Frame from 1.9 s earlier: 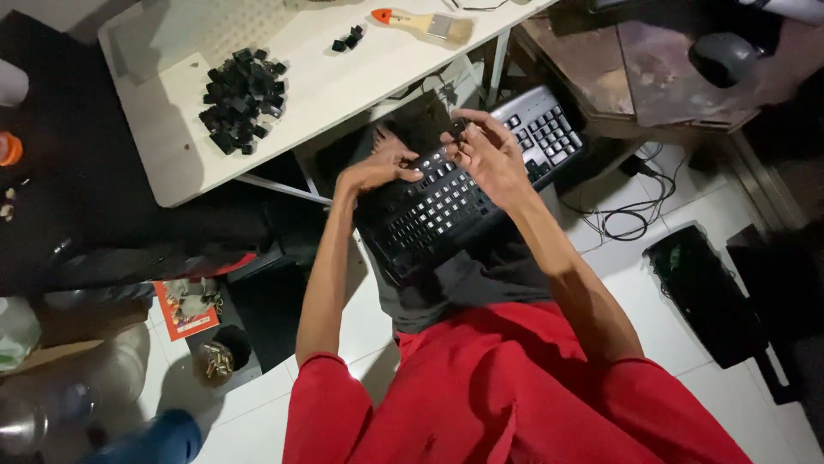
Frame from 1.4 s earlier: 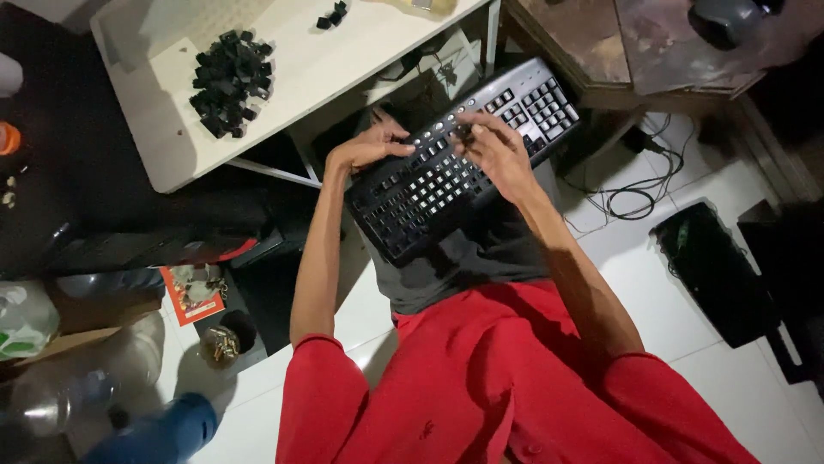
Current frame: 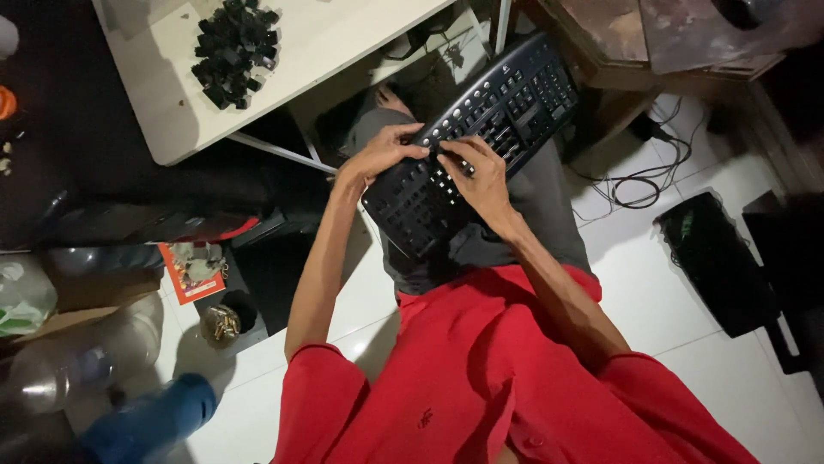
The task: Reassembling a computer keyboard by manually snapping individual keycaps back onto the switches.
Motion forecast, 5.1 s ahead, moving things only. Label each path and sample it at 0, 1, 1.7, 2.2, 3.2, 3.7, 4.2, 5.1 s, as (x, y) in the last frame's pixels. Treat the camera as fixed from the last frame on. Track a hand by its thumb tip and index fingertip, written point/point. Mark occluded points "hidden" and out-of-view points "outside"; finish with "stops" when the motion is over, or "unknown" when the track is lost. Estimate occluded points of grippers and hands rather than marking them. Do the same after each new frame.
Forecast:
small black keycap: (438, 150) (441, 156) (445, 164) (449, 157) (452, 160) (449, 164) (445, 168) (438, 171)
left hand: (431, 152)/(427, 125) (444, 159)/(440, 129) (446, 164)/(443, 134) (443, 168)/(441, 131) (444, 171)/(444, 127) (443, 171)/(442, 130) (446, 172)/(441, 136) (445, 171)/(437, 138)
right hand: (441, 153)/(442, 143) (443, 163)/(447, 154) (444, 174)/(449, 166) (452, 165)/(453, 152) (455, 167)/(457, 154) (447, 171)/(458, 159) (443, 175)/(451, 165) (440, 178)/(440, 170)

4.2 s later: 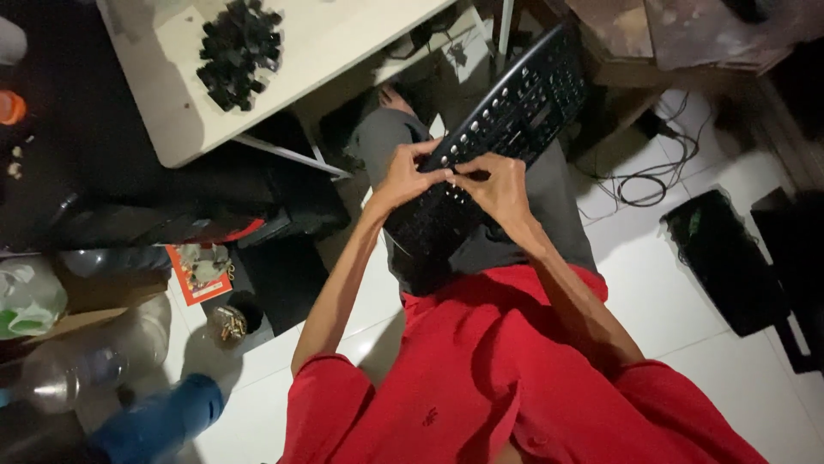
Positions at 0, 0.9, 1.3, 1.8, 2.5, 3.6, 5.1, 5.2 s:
black computer keyboard: (485, 157) (479, 150) (473, 154) (469, 134) (463, 142) (473, 141) (554, 94) (548, 92)
small black keycap: outside outside outside outside outside (500, 80) hidden hidden
left hand: (453, 176)/(448, 139) (452, 174)/(444, 141) (430, 165)/(429, 142) (402, 139)/(407, 113) (397, 138)/(411, 103) (412, 106)/(402, 87) (430, 123)/(439, 131) (428, 119)/(435, 135)
right hand: (450, 179)/(458, 169) (447, 181)/(448, 174) (433, 122)/(434, 118) outside (397, 8)/outside (498, 88)/(509, 68) (691, 59)/(696, 56) (695, 56)/(707, 51)

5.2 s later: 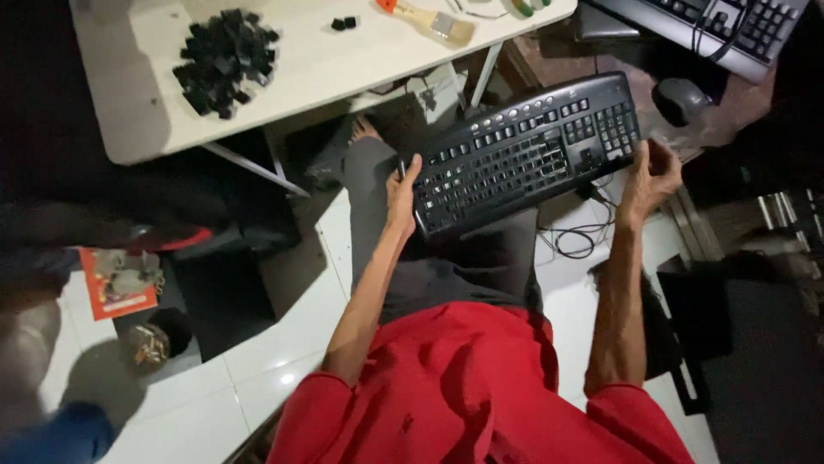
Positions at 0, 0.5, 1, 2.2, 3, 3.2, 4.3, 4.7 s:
small black keycap: hidden (496, 161) (449, 171) (444, 181) (447, 180) (446, 180) (445, 183) hidden
left hand: (416, 163)/(419, 178) (432, 166)/(428, 179) (437, 166)/(432, 187) (437, 176)/(434, 188) (443, 176)/(435, 190) (446, 178)/(436, 196) (440, 181)/(433, 193) (439, 185)/(432, 194)
right hand: (643, 144)/(651, 141) (492, 170)/(499, 153) (451, 179)/(451, 163) (445, 188)/(444, 174) (445, 186)/(448, 178) (454, 193)/(455, 182) (447, 189)/(447, 179) (445, 190)/(444, 186)

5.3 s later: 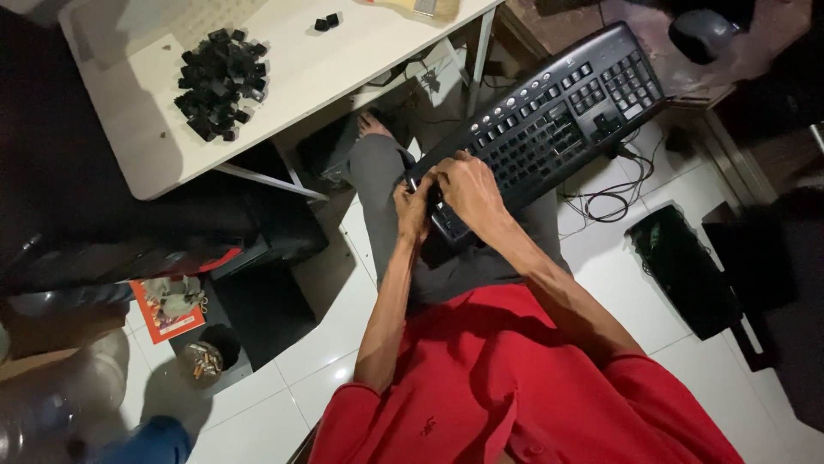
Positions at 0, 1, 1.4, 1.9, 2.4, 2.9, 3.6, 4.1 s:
black computer keyboard: (538, 130) (537, 133) (534, 131) (500, 129) (475, 167) (465, 183) (466, 188) (462, 181)
small black keycap: (332, 19) (332, 19) (332, 19) (332, 19) (337, 20) (410, 58) (479, 119) (553, 155)
left hand: (434, 168)/(430, 178) (441, 166)/(436, 176) (442, 162)/(434, 171) (401, 150)/(396, 172) (378, 162)/(378, 173) (353, 172)/(355, 171) (359, 164)/(339, 147) (467, 132)/(458, 115)
right hand: (441, 177)/(437, 174) (442, 174)/(454, 172) (444, 171)/(444, 170) (384, 65)/(384, 57) (341, 30)/(332, 15) (423, 56)/(408, 47) (485, 123)/(478, 106) (557, 163)/(555, 149)

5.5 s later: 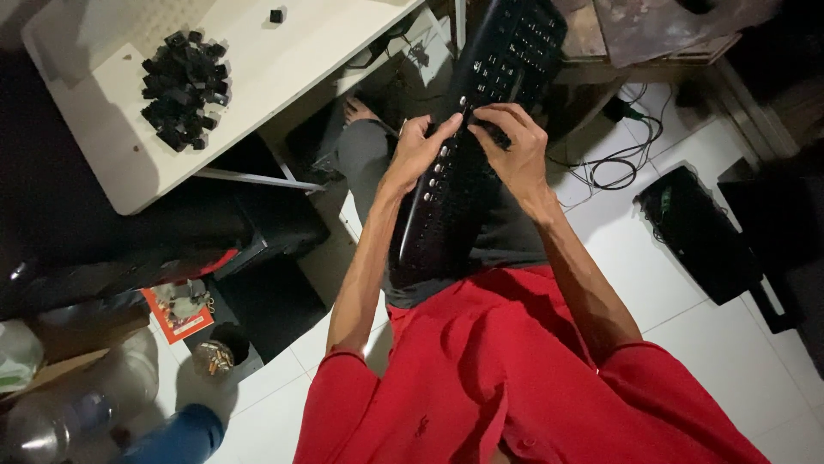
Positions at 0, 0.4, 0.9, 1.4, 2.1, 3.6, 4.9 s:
black computer keyboard: (474, 139) (468, 141) (469, 142) (469, 142) (463, 143) (452, 159) (439, 166)
small black keycap: (472, 120) (468, 128) (468, 131) (468, 129) (465, 131) (452, 144) (444, 146)
left hand: (466, 118)/(458, 135) (462, 123)/(451, 143) (457, 126)/(446, 146) (464, 129)/(457, 147) (453, 131)/(442, 153) (443, 146)/(448, 158) (435, 148)/(431, 169)
right hand: (473, 126)/(474, 111) (468, 133)/(471, 123) (469, 136)/(471, 126) (469, 134)/(471, 125) (468, 135)/(470, 123) (461, 149)/(462, 138) (454, 149)/(450, 135)

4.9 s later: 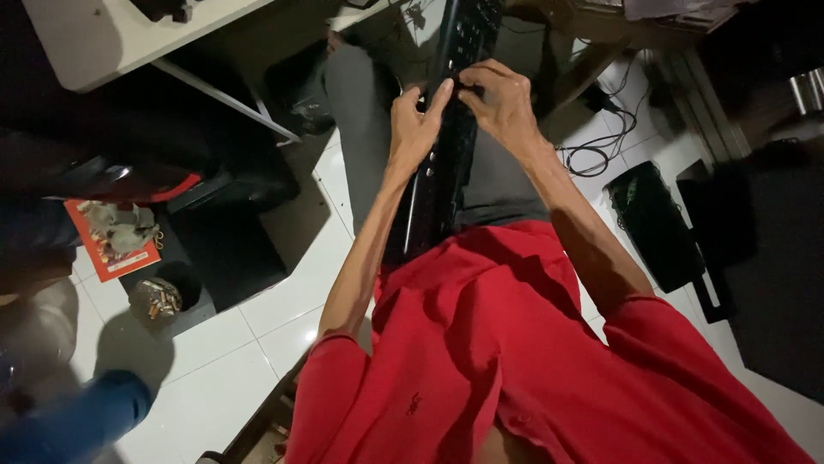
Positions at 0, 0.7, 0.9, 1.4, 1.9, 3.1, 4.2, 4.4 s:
black computer keyboard: (448, 110) (431, 105) (429, 99) (423, 96) (421, 83) (445, 52) (515, 42) (510, 39)
small black keycap: (458, 85) (429, 88) (425, 88) (424, 85) (422, 83) hidden hidden hidden
left hand: (449, 87)/(438, 114) (414, 95)/(414, 114) (413, 90)/(417, 117) (414, 92)/(418, 105) (419, 80)/(402, 95) (410, 40)/(410, 70) outside/(460, 3) outside/(474, 14)
right hand: (464, 96)/(463, 78) (433, 98)/(434, 79) (425, 92)/(427, 77) (424, 90)/(426, 74) (425, 86)/(423, 79) (432, 37)/(430, 30) outside outside

